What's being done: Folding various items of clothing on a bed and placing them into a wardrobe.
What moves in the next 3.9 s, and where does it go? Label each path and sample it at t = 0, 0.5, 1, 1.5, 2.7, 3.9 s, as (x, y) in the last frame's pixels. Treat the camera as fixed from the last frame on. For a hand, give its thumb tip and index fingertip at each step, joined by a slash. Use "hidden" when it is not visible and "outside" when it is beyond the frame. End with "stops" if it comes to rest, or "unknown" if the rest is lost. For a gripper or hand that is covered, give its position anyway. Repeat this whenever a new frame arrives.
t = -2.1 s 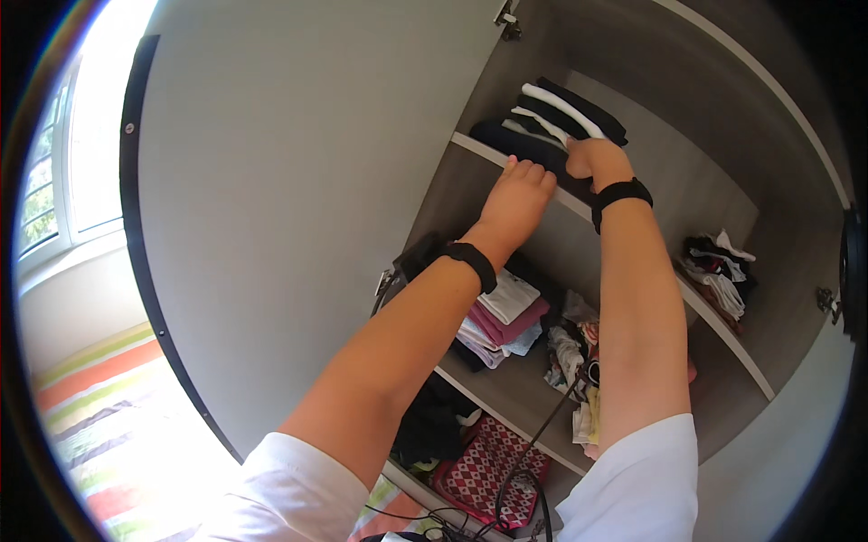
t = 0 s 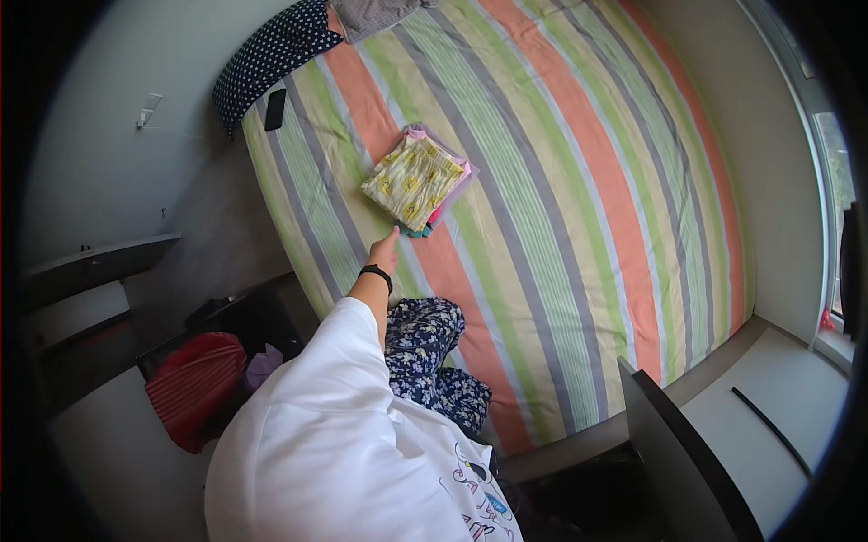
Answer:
stack of folded clothes with yellow patterned top: (418, 180) (403, 184) (406, 182) (443, 198) (631, 496) hidden
left hand: (398, 225)/(393, 241) (385, 208)/(390, 211) (389, 203)/(398, 201) (419, 203)/(426, 199) (599, 515)/(614, 491) (566, 486)/(581, 463)
right hand: outside (555, 511)/(554, 507) (539, 485)/(542, 479) (549, 436)/(548, 428) (618, 519)/(625, 497) unknown

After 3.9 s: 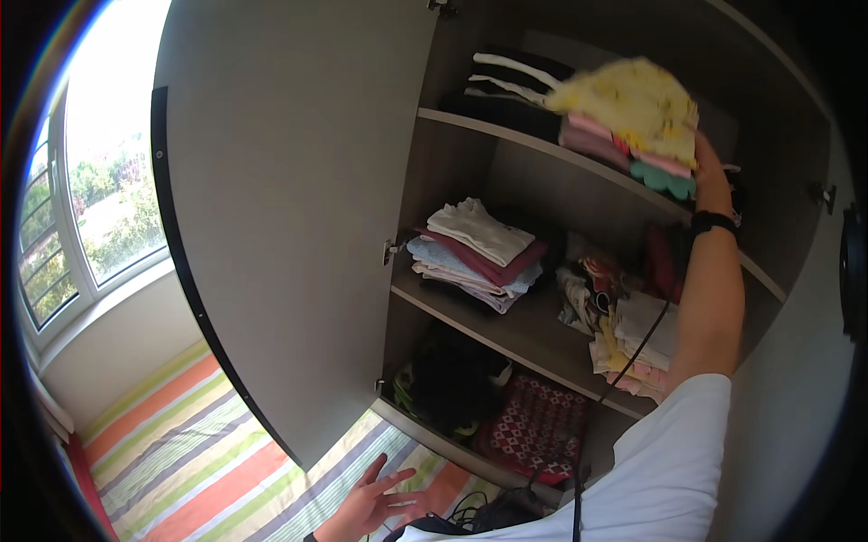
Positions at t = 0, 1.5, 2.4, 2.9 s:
stack of folded clothes with yellow patterned top: (631, 122) (621, 147) (622, 148) hidden
gray wardrobe door with long black handle: (292, 217) (292, 217) (283, 284) (301, 348)
left hand: (392, 479)/(383, 459) (281, 467)/(285, 458) (232, 365)/(243, 361) (284, 405)/(287, 402)
right hand: (676, 115)/(662, 116) (621, 152)/(624, 158) (622, 197)/(645, 164) (634, 192)/(641, 163)

